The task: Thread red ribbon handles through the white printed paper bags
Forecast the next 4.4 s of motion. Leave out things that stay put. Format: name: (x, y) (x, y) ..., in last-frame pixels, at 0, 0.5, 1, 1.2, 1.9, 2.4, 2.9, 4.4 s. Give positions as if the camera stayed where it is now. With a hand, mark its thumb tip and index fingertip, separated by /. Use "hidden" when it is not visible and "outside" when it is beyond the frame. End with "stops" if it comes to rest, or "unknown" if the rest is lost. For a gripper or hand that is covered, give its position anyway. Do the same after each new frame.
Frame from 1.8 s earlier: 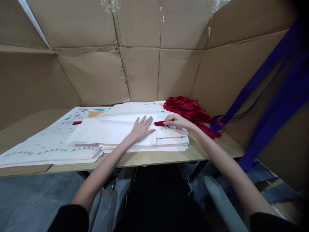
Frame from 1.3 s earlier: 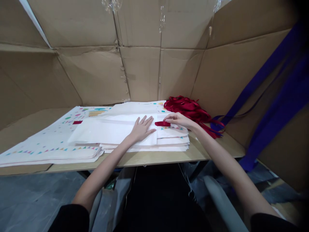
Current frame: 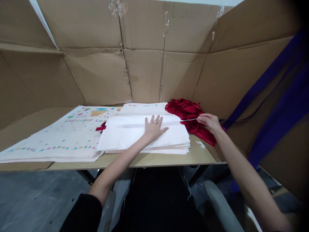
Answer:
red ribbon: (101, 128) (102, 127) (102, 127) (102, 124) (101, 122) (101, 125) (102, 123) (103, 127)
right hand: (196, 117)/(199, 116) (178, 120)/(180, 120) (158, 129)/(156, 122) (156, 126)/(155, 120) (157, 126)/(156, 120) (156, 126)/(156, 120) (157, 126)/(156, 120) (160, 127)/(159, 120)

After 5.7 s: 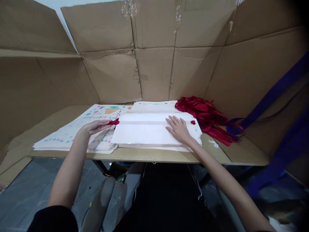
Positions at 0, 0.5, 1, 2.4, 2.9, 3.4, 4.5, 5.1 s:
red ribbon: hidden hidden hidden hidden hidden hidden (185, 92) (168, 90)
left hand: (109, 123)/(111, 119) (112, 124)/(113, 120) (111, 122)/(111, 120) (105, 123)/(106, 119) (107, 120)/(107, 117) (110, 115)/(108, 113) (179, 91)/(184, 100) (121, 87)/(122, 83)
right hand: (167, 127)/(166, 120) (167, 127)/(166, 120) (167, 127)/(166, 120) (187, 129)/(188, 123) (187, 129)/(188, 124) (195, 128)/(194, 121) (183, 86)/(183, 89) (232, 92)/(230, 94)

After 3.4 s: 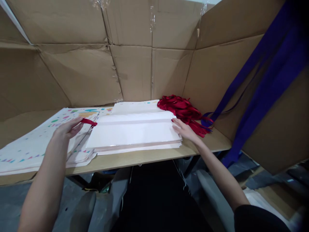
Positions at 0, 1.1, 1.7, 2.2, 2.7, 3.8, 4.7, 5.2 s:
red ribbon: hidden (163, 91) (148, 90) (144, 108) (155, 112) hidden (153, 109) (153, 109)
long metal threading needle: (77, 143) (77, 143) (77, 143) (77, 143) (57, 137) (150, 81) (188, 103) (189, 107)
left hand: (83, 119)/(81, 118) (157, 90)/(162, 99) (95, 87)/(95, 82) (109, 88)/(110, 87) (141, 96)/(142, 95) (148, 100)/(147, 99) (148, 101)/(146, 92) (150, 104)/(151, 104)
right hand: (176, 124)/(174, 118) (161, 85)/(161, 88) (203, 90)/(202, 92) (194, 96)/(201, 97) (83, 138)/(81, 141) (127, 102)/(120, 103) (153, 98)/(153, 96) (153, 103)/(154, 103)

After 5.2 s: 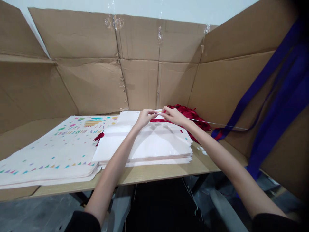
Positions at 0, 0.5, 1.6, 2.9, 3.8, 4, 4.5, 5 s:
white printed paper bag: (143, 142) (143, 142) (143, 142) (112, 141) stops
red ribbon: (161, 121) (164, 121) (160, 119) (156, 132) (149, 132) (150, 128) (151, 130) (158, 136)
long metal threading needle: (203, 122) (208, 125) (185, 131) (206, 119) (191, 126) (190, 127) stops
left hand: (158, 115)/(159, 115) (158, 114)/(157, 117) (157, 107)/(157, 109) (141, 138)/(140, 129) (140, 140)/(145, 133) (142, 140)/(146, 133) (144, 137)/(146, 135) (145, 139)/(147, 134)
right hand: (162, 115)/(162, 115) (163, 114)/(164, 115) (157, 111)/(157, 110) (155, 133)/(158, 132) (150, 133)/(147, 131) (154, 129)/(149, 130) (149, 135)/(148, 136) (163, 141)/(168, 141)

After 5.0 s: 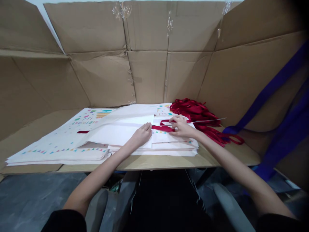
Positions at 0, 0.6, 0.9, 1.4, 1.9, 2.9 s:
red ribbon: (163, 128) (175, 129) (174, 129) (176, 131) (178, 137) (158, 126)
long metal threading needle: (196, 122) (193, 123) (192, 122) (193, 123) (177, 125) hidden
right hand: (169, 133)/(174, 134) (230, 132)/(228, 127) (224, 121)/(226, 117) (227, 121)/(227, 119) (200, 121)/(199, 122) (157, 124)/(156, 126)

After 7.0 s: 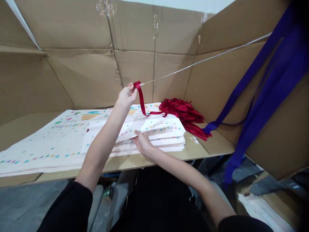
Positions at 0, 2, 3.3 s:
white printed paper bag: (133, 129) (127, 133) (125, 133)
red ribbon: (143, 108) (148, 125) (152, 141)
long metal threading needle: (203, 61) (161, 94) (191, 125)
left hand: (132, 88)/(130, 81) (128, 105)/(126, 100) (152, 109)/(150, 104)
right hand: (131, 133)/(130, 134) (168, 141)/(162, 138) (165, 114)/(162, 114)

